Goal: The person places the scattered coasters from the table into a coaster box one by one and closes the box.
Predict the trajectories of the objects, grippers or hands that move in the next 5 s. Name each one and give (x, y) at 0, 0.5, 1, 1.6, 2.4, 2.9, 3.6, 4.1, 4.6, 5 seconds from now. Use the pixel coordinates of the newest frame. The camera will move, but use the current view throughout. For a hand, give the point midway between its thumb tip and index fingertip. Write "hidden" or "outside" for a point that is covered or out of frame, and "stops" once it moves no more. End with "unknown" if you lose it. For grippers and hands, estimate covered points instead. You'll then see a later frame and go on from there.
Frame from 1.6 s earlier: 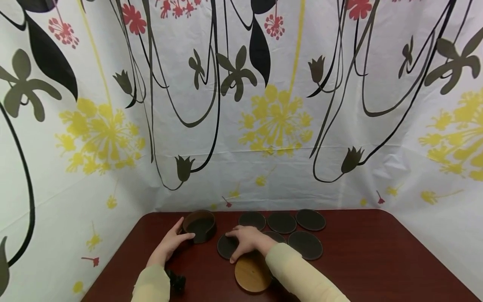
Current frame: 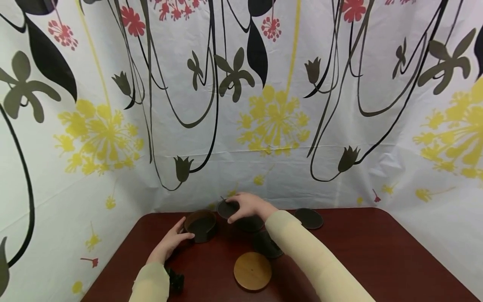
dark round coaster: (229, 209) (219, 214) (210, 219) (204, 226) stops
right hand: (232, 211) (223, 214) (213, 220) (207, 227) (203, 231) (223, 225) (269, 242) (273, 249) stops

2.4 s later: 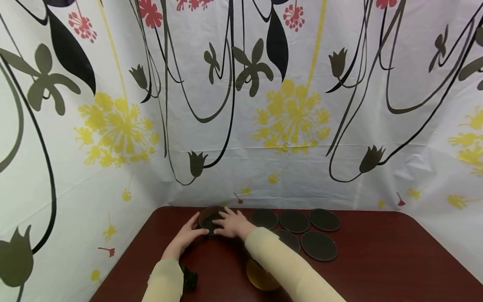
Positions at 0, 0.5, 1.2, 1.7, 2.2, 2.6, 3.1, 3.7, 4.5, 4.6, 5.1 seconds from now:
dark round coaster: (287, 241) (287, 241) (287, 241) (287, 241) (287, 241) (287, 241) (287, 241) (287, 241) (290, 249) (290, 249) (296, 233)
right hand: (217, 227) (236, 223) (283, 242) (287, 250) (288, 249) (289, 250) (290, 249) (290, 251) (289, 251) (289, 251) (295, 235)

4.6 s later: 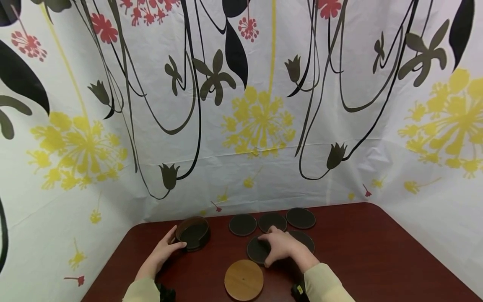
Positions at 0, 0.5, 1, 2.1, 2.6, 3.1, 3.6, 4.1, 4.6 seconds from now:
dark round coaster: (260, 250) (265, 234) (269, 220) (241, 210) (217, 215) (199, 221) (190, 229) (189, 231) (193, 232)
right hand: (265, 252) (270, 236) (274, 222) (246, 211) (221, 216) (204, 222) (197, 231) (196, 234) (198, 235)

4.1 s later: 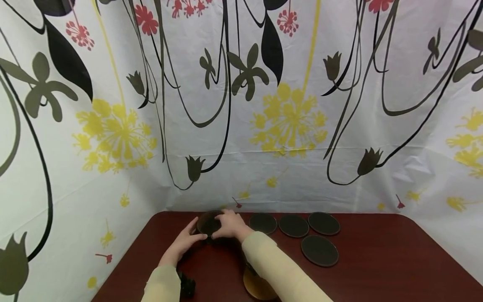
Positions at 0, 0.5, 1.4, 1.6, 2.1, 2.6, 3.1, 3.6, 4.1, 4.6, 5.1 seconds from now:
dark round coaster: (319, 251) (319, 251) (319, 251) (319, 251) (319, 251) (320, 251) (321, 252) (320, 252) (318, 242) (309, 229) (295, 223)
right hand: (217, 228) (219, 230) (317, 233) (327, 242) (328, 249) (324, 250) (324, 253) (323, 253) (321, 242) (312, 230) (299, 223)

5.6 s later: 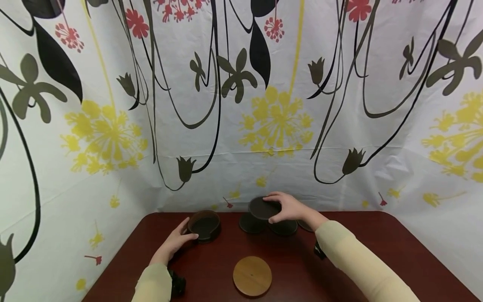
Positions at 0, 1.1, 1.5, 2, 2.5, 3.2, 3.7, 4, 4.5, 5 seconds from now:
dark round coaster: (265, 208) (230, 205) (222, 208) (212, 217) (208, 222) (203, 223) stops
right hand: (270, 209) (236, 206) (228, 210) (218, 217) (215, 224) (209, 225) (209, 223) (221, 217) (250, 217) (257, 223)

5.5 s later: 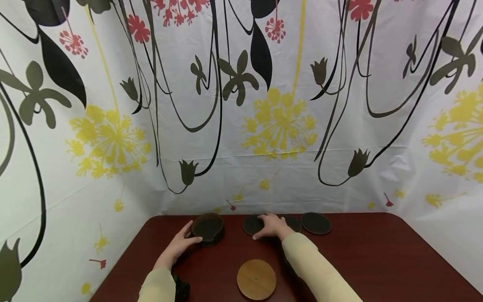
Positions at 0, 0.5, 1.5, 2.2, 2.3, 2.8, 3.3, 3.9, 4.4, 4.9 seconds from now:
dark round coaster: (255, 224) (255, 224) (255, 211) (263, 199) (264, 198) (254, 204) (239, 205) (224, 209) (215, 216) (209, 222)
right hand: (260, 227) (259, 227) (260, 214) (266, 202) (266, 202) (258, 206) (245, 208) (232, 212) (225, 218) (219, 226)

